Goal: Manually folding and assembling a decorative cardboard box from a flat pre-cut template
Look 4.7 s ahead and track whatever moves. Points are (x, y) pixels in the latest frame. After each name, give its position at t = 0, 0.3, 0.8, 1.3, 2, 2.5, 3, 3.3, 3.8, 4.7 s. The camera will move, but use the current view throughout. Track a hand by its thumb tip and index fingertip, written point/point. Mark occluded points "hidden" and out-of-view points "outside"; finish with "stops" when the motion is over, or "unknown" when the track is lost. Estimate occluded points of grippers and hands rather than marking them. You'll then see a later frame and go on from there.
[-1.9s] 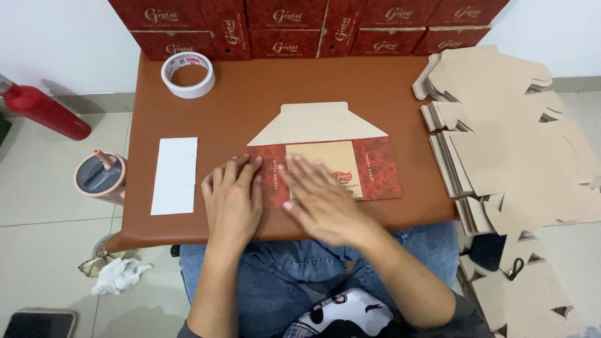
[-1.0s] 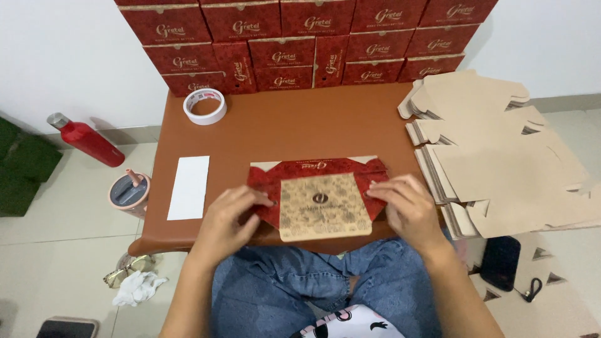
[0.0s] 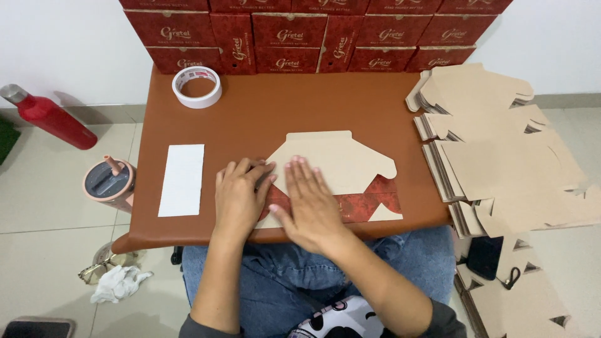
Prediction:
red and tan cardboard box template: (327, 180) (326, 182) (323, 177) (322, 175) (324, 188) (321, 181) (296, 168) (303, 173) (334, 175) (340, 172)
left hand: (274, 180)/(273, 169) (271, 180)/(272, 171) (305, 146)/(299, 117) (289, 131)/(293, 124) (287, 166)/(294, 157) (288, 144)/(289, 136) (185, 165)/(181, 162) (189, 201)/(189, 201) (268, 206)/(247, 173) (304, 182)/(279, 150)
right hand: (272, 207)/(289, 167) (302, 196)/(315, 166) (367, 189)/(377, 161) (336, 194)/(332, 172) (309, 165)/(303, 153) (336, 203)/(332, 191) (402, 164)/(389, 166) (341, 218)/(332, 185) (292, 228)/(289, 191) (326, 214)/(331, 185)

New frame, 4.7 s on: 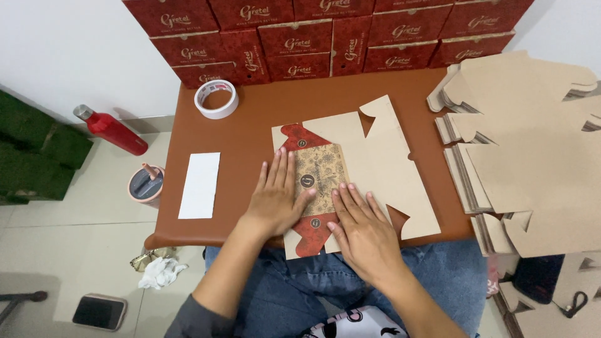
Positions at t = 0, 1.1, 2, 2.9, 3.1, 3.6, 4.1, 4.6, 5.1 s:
red and tan cardboard box template: (349, 178) (334, 177) (306, 176) (304, 174) (305, 170) (299, 166) (297, 165) (304, 167) (296, 167)
left hand: (313, 187)/(289, 154) (329, 246)/(291, 186) (286, 228)/(269, 200) (380, 254)/(378, 203) (329, 228)/(337, 206) (305, 198)/(316, 183) (292, 239)/(290, 197) (273, 202)/(276, 164) (264, 214)/(263, 194)
right hand: (330, 223)/(337, 192) (318, 204)/(332, 171) (425, 222)/(409, 196) (411, 225)/(417, 198) (405, 229)/(406, 198) (367, 231)/(365, 197) (316, 232)/(309, 198) (318, 235)/(305, 206) (284, 230)/(273, 203)

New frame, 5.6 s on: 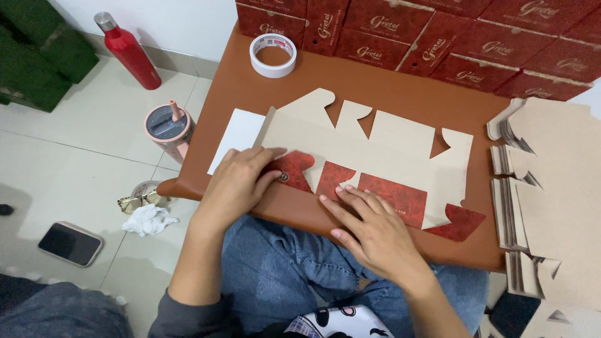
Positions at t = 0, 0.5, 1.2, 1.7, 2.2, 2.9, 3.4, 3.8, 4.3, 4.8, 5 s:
red and tan cardboard box template: (366, 160) (366, 153) (368, 188) (381, 211) (398, 181) (384, 192) (387, 191) (387, 186) (381, 188) (385, 180) (393, 175)
left hand: (277, 176)/(283, 156) (272, 161)/(275, 154) (219, 155)/(232, 136) (291, 239)/(325, 198) (339, 247)/(364, 203) (416, 268)/(423, 240) (407, 273)/(420, 229) (392, 224)/(389, 204) (346, 254)/(366, 207) (348, 207)/(357, 177) (339, 197)/(345, 182)
right hand: (332, 229)/(323, 196) (286, 205)/(282, 176) (288, 256)/(281, 248) (469, 289)/(466, 291) (538, 257)/(547, 214) (465, 239)/(456, 227) (427, 258)/(422, 234) (418, 258)/(423, 238) (383, 248)/(385, 215) (406, 232)/(401, 204) (392, 237)/(392, 203)

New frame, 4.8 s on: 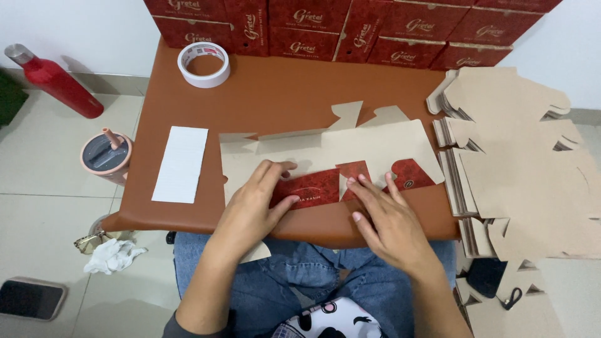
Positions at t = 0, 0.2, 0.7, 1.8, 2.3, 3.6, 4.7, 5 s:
red and tan cardboard box template: (324, 169) (330, 162) (325, 161) (321, 158) (310, 170) (313, 163) (301, 154) (300, 159)
left hand: (291, 202)/(294, 171) (281, 194)/(286, 177) (217, 237)/(244, 202) (223, 158)/(219, 128) (203, 204)/(200, 185) (314, 197)/(315, 193) (306, 194)/(315, 202) (316, 214)/(319, 218)
right hand: (354, 215)/(345, 189) (341, 223)/(335, 190) (286, 230)/(277, 197) (237, 229)/(222, 212) (257, 248)/(246, 235) (354, 230)/(354, 224) (335, 215)/(333, 210) (404, 190)/(384, 170)

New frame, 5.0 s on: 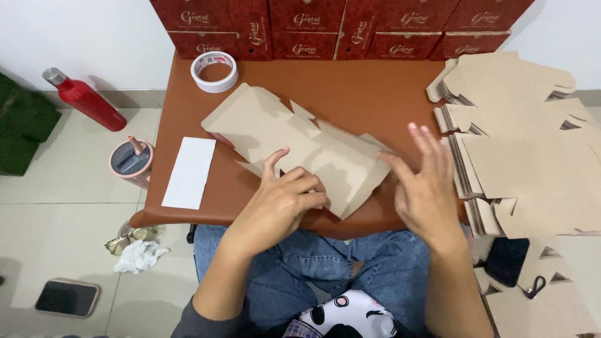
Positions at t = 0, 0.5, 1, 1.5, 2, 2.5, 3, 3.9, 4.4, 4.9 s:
red and tan cardboard box template: (300, 152) (344, 143) (345, 136) (356, 135) (354, 135) (356, 134) (350, 131) (332, 161) stops
left hand: (319, 202)/(322, 206) (292, 208)/(301, 173) (317, 212)/(319, 201) (327, 187)/(336, 183) (323, 175)/(331, 158) (320, 174)/(330, 159) (319, 176)/(331, 156) (277, 246)/(303, 195) (305, 200)/(299, 198) (313, 199)/(309, 192)
right hand: (404, 176)/(383, 159) (354, 224)/(340, 214) (348, 184)/(350, 180) (348, 177)/(348, 180) (390, 157)/(387, 144) (377, 161)/(378, 159) (352, 173)/(342, 173) (340, 232)/(344, 219) (349, 219)/(347, 217) (345, 223)/(345, 221)

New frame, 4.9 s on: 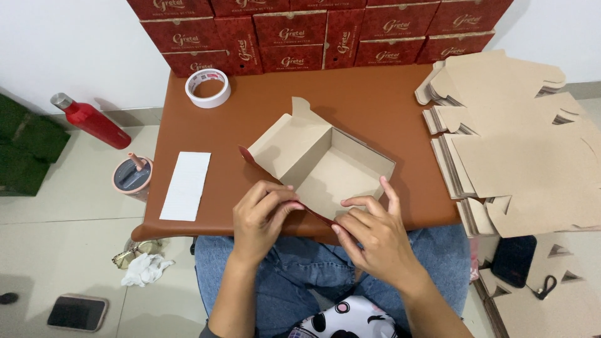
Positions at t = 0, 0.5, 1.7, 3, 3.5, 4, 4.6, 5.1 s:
red and tan cardboard box template: (319, 164) (325, 163) (324, 144) (324, 144) (324, 144) (324, 144) (324, 129) (339, 169)
white paper sheet: (186, 186) (186, 186) (167, 168) (300, 152) (331, 162) (330, 156) stops
left hand: (301, 203)/(297, 197) (300, 201)/(301, 189) (213, 237)/(183, 178) (277, 153)/(275, 143) (308, 153)/(313, 156) (312, 134)/(309, 131) (261, 94)/(263, 82) (284, 186)/(277, 159)
right hand: (335, 226)/(334, 224) (349, 233)/(348, 195) (353, 218)/(366, 189) (354, 160)/(359, 140) (347, 153)/(347, 160) (350, 134)/(358, 134) (379, 87)/(375, 76) (393, 169)/(399, 168)

